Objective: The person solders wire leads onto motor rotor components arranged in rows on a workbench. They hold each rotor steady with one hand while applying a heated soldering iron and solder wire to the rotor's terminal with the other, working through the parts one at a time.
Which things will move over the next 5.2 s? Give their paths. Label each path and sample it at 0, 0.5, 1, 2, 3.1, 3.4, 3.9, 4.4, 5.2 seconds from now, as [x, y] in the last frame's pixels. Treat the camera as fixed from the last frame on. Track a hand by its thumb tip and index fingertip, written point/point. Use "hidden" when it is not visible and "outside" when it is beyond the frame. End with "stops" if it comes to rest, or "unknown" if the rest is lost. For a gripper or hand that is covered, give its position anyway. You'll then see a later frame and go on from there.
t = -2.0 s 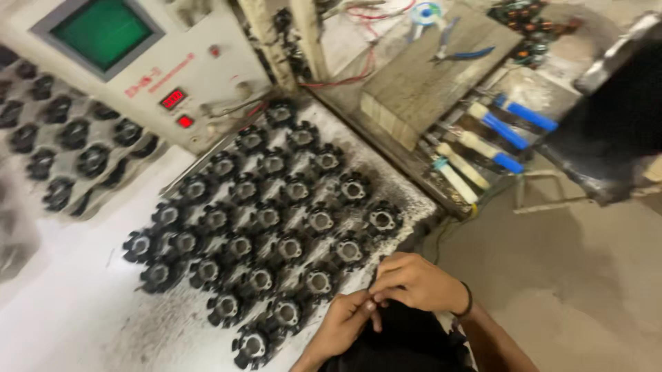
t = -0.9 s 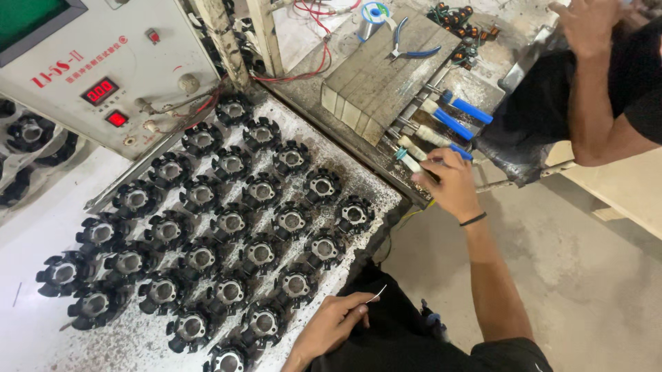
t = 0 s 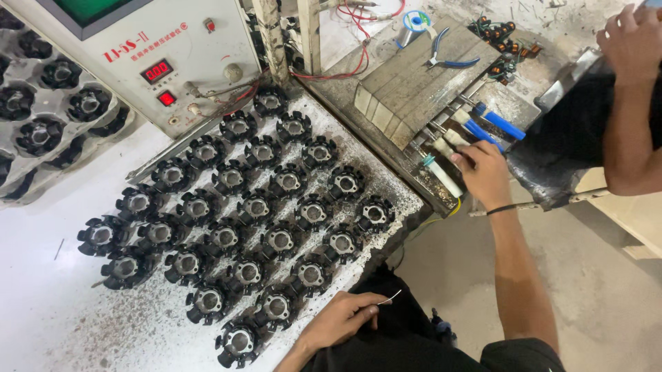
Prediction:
blue-handled soldering iron: [460, 144] [482, 149] [503, 185] [442, 220] [460, 234] [459, 235] [441, 219] [438, 202] [413, 182]
thin solder wire: [391, 298] [385, 294] [388, 293] [402, 243] [299, 264] [309, 275] [324, 271] hidden hidden
left hand: [376, 308]/[388, 300] [371, 306]/[386, 298] [374, 304]/[387, 297] [396, 258]/[401, 245] [345, 227]/[351, 208] [363, 236]/[362, 225] [371, 242]/[371, 229] [357, 247]/[358, 231] [341, 205]/[337, 197]
right hand: [446, 151]/[453, 143] [481, 152]/[493, 144] [494, 189]/[515, 183] [437, 221]/[447, 206] [457, 238]/[453, 225] [454, 238]/[450, 230] [438, 236]/[436, 221] [435, 213]/[428, 199] [408, 192]/[413, 180]

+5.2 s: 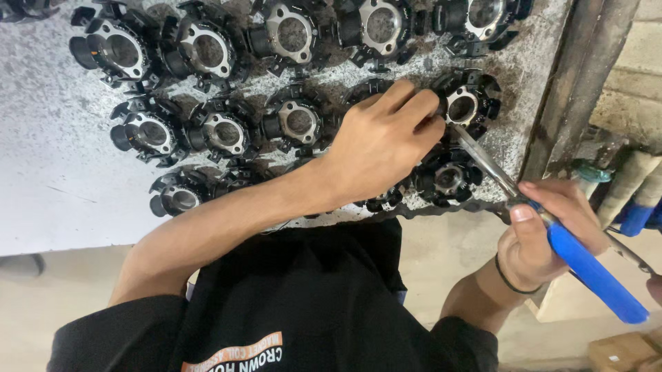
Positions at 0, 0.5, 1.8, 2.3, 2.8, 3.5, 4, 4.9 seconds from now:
blue-handled soldering iron: [548, 225] [543, 227] [582, 138] [622, 106] [628, 38] outside outside outside
thin solder wire: hidden hidden [286, 179] [307, 176] [277, 138] [293, 136] [284, 55] [236, 51]
left hand: [420, 138]/[427, 126] [418, 140]/[427, 123] [421, 40]/[439, 27] [426, 48]/[456, 25] outside outside outside outside
right hand: [520, 210]/[543, 193] [512, 211]/[524, 192] [565, 123]/[571, 105] [591, 96]/[603, 82] [605, 15]/outside outside outside outside

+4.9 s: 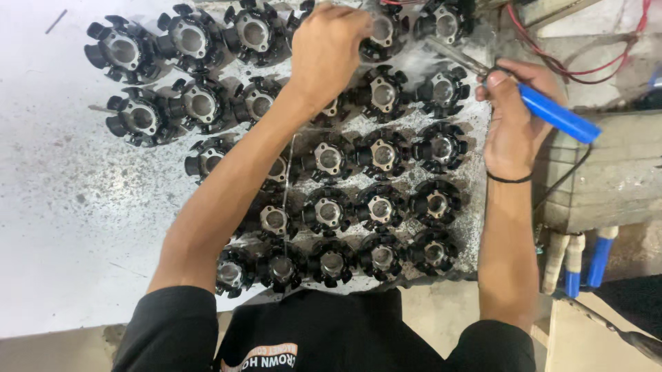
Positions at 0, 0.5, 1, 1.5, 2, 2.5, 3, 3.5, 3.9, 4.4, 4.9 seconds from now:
blue-handled soldering iron: [515, 88] [470, 71] [498, 95] [464, 154] [461, 143] [463, 210] [455, 220] [456, 264] [446, 282] [438, 295] [450, 310]
thin solder wire: [290, 165] [289, 177] [301, 173] [292, 213] [297, 211] [253, 290] [259, 292] [318, 260] [365, 233] hidden hidden
left hand: [366, 29]/[371, 27] [353, 45]/[360, 38] [343, 51]/[348, 43] [347, 109]/[361, 99] [357, 116]/[368, 103] [339, 151]/[354, 134] [356, 174]/[366, 165] [335, 209]/[351, 196] [350, 231]/[362, 220] [356, 235]/[365, 223] [331, 259]/[347, 243]
right hand: [501, 70]/[506, 59] [442, 61]/[449, 48] [466, 77]/[470, 66] [444, 144]/[451, 134] [430, 131]/[442, 123] [446, 197]/[452, 184] [428, 205]/[441, 194] [445, 253]/[453, 240] [430, 273]/[440, 259] [411, 279]/[425, 265] [434, 296]/[444, 282]

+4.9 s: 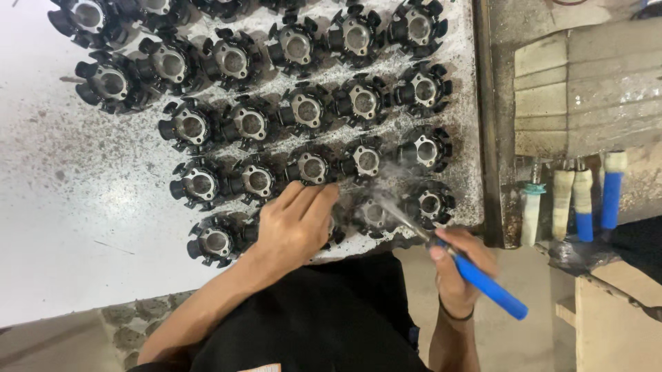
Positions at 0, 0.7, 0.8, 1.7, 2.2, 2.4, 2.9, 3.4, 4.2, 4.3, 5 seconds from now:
blue-handled soldering iron: [452, 258] [434, 243] [434, 239] [435, 235] [442, 239] [445, 243] [459, 262] [449, 305] [436, 305] [427, 311] [401, 312]
thin solder wire: hidden [355, 177] [354, 179] [356, 173] [356, 169] [275, 218] [274, 217] [266, 239] [254, 273] [256, 276] hidden
left hand: [320, 213]/[334, 191] [333, 187]/[345, 171] [335, 188]/[346, 172] [342, 183]/[347, 159] [344, 182]/[350, 161] [344, 184]/[352, 163] [346, 184]/[352, 162] [327, 225]/[348, 207] [350, 244]/[359, 229] [353, 248]/[363, 230] [289, 258]/[305, 236]
right hand: [434, 246]/[443, 231] [413, 236]/[425, 221] [411, 230]/[423, 217] [407, 224]/[420, 209] [414, 228]/[426, 211] [414, 230]/[428, 213] [436, 251]/[448, 238] [430, 293]/[441, 279] [410, 289]/[425, 275] [401, 293]/[418, 280] [381, 301]/[391, 285]

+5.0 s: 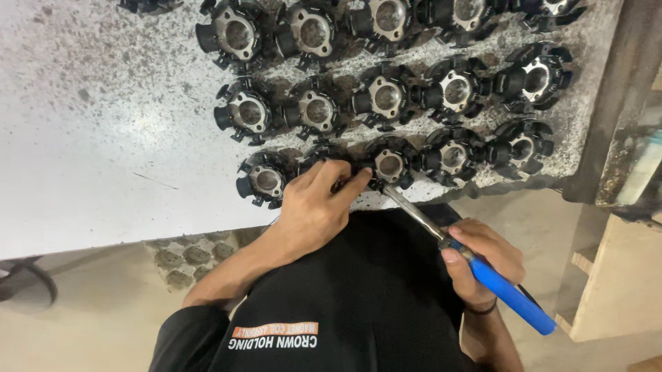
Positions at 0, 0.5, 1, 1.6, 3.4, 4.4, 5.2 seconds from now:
blue-handled soldering iron: [470, 260] [441, 268] [492, 204] [452, 204] outside outside outside
thin solder wire: hidden hidden [375, 132] hidden [243, 182] [206, 161] [218, 132]
left hand: [346, 197]/[367, 173] [360, 200]/[372, 179] [344, 136]/[359, 103] [356, 145]/[368, 115] outside outside unknown
right hand: [447, 248]/[458, 231] [418, 250]/[436, 234] [473, 196]/[486, 179] [422, 190]/[442, 170] outside outside outside

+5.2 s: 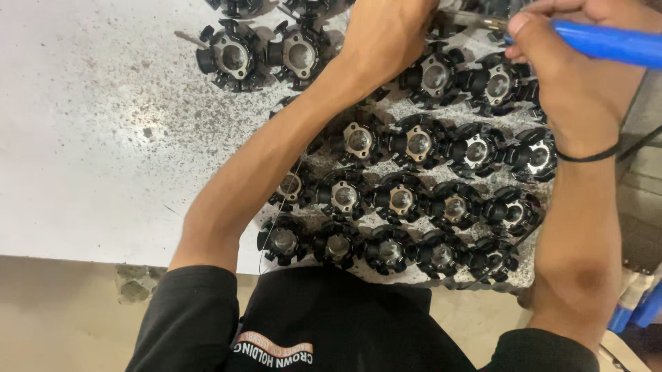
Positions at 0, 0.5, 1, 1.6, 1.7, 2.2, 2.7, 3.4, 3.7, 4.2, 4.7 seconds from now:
blue-handled soldering iron: [553, 33] [507, 51] [477, 29] [477, 29] [483, 19] [521, 43] [459, 131] [463, 184] [443, 219] [429, 210] [423, 282]
thin solder wire: [260, 199] [261, 182] [271, 179] [271, 183] [273, 177] [260, 186] [254, 223] [244, 239] [239, 263] [242, 266] hidden
right hand: [528, 30]/[530, 22] [492, 38]/[496, 28] [458, 13]/[463, 5] [451, 9]/[460, 3] outside [488, 25]/[491, 31] [441, 120]/[449, 110] [443, 170]/[452, 154] [428, 210]/[440, 194] [406, 200]/[421, 184] [406, 273]/[420, 253]

